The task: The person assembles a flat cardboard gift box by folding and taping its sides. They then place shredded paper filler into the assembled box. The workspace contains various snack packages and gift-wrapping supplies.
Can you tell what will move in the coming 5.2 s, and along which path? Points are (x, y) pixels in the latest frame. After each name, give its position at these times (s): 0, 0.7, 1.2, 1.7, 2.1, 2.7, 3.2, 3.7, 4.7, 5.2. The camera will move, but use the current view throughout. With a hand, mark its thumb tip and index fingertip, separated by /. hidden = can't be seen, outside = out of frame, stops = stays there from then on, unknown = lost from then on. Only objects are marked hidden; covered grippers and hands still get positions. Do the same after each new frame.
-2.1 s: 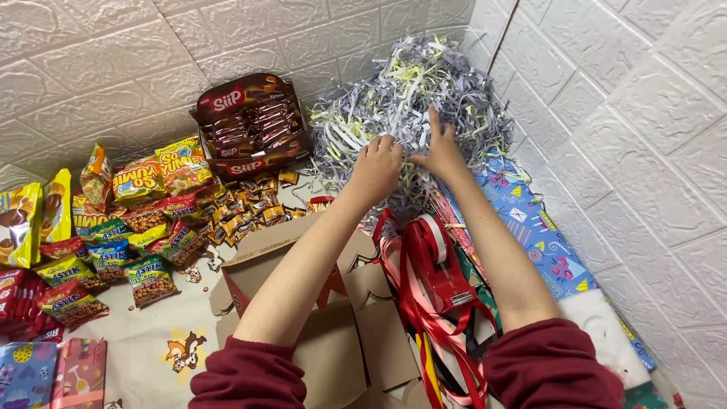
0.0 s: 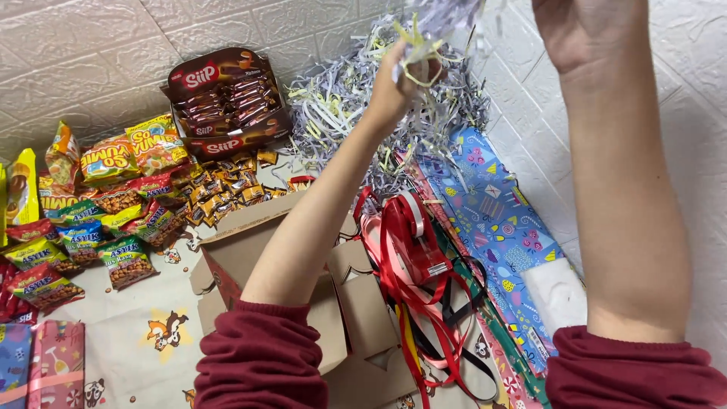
bunch of shredded paper filler: (441, 28) (255, 289) (282, 328) (272, 351) (290, 340) (281, 344) (292, 336) (269, 349) (270, 345) (261, 352)
left hand: (422, 57)/(435, 47) (182, 292)/(203, 262) (271, 363)/(270, 317) (248, 370)/(253, 353) (254, 353)/(259, 347) (284, 368)/(286, 341) (293, 363)/(294, 329) (222, 376)/(221, 357) (274, 382)/(289, 373) (223, 383)/(253, 367)

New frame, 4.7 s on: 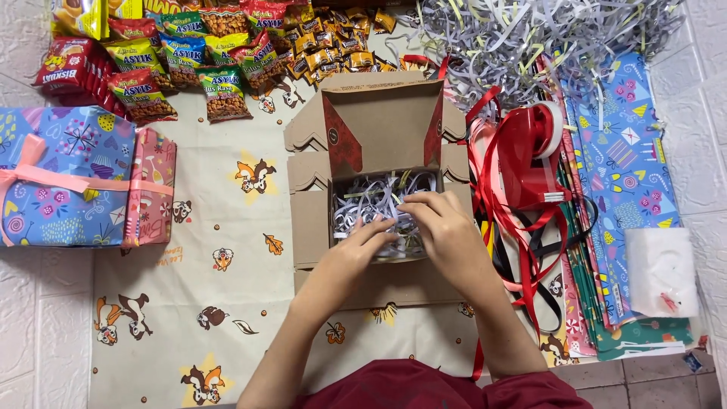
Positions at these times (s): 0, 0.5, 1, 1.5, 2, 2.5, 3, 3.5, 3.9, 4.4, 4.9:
brown cardboard gift box with lid: (385, 174) (385, 174) (385, 174) (386, 177) (384, 179) (386, 178) (386, 175) (381, 179) (388, 185) (368, 178) (373, 169)
left hand: (375, 250)/(392, 246) (336, 233)/(375, 226) (310, 212)/(317, 199) (314, 211)/(322, 199) (312, 179)/(321, 160) (316, 186)/(332, 166) (321, 184)/(338, 171) (287, 185)/(307, 187) (292, 180)/(308, 199) (300, 179)/(313, 160) (328, 195)/(326, 174)
right hand: (415, 217)/(399, 213) (387, 215)/(380, 209) (365, 251)/(366, 251) (383, 225)/(376, 218) (474, 154)/(462, 137) (461, 172)/(437, 156) (463, 169)/(439, 152) (486, 172)/(452, 166) (462, 168)/(442, 173) (464, 174)/(444, 165) (429, 186)/(425, 159)

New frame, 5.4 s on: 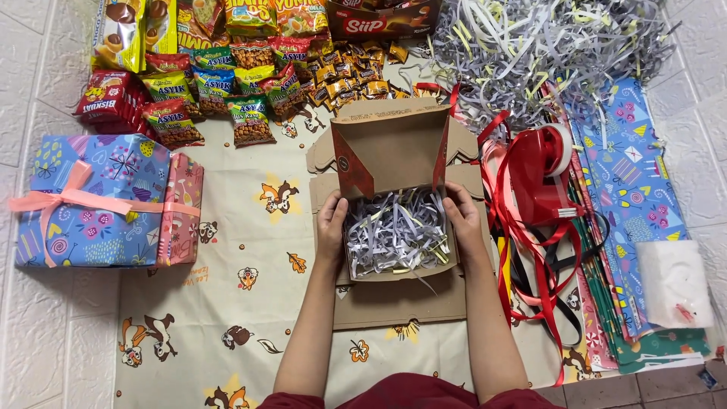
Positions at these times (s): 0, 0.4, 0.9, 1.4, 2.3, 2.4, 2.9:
left hand: (342, 202)/(352, 195) (330, 199)/(344, 185) (323, 203)/(338, 227) (264, 204)/(283, 230) (219, 162)/(230, 153) (221, 160)/(233, 150) (220, 157)/(238, 150)
right hand: (446, 201)/(441, 183) (470, 190)/(461, 174) (487, 193)/(477, 185) (487, 226)/(471, 244) (154, 66)/(154, 70) (147, 54)/(142, 54) (135, 55)/(141, 44)

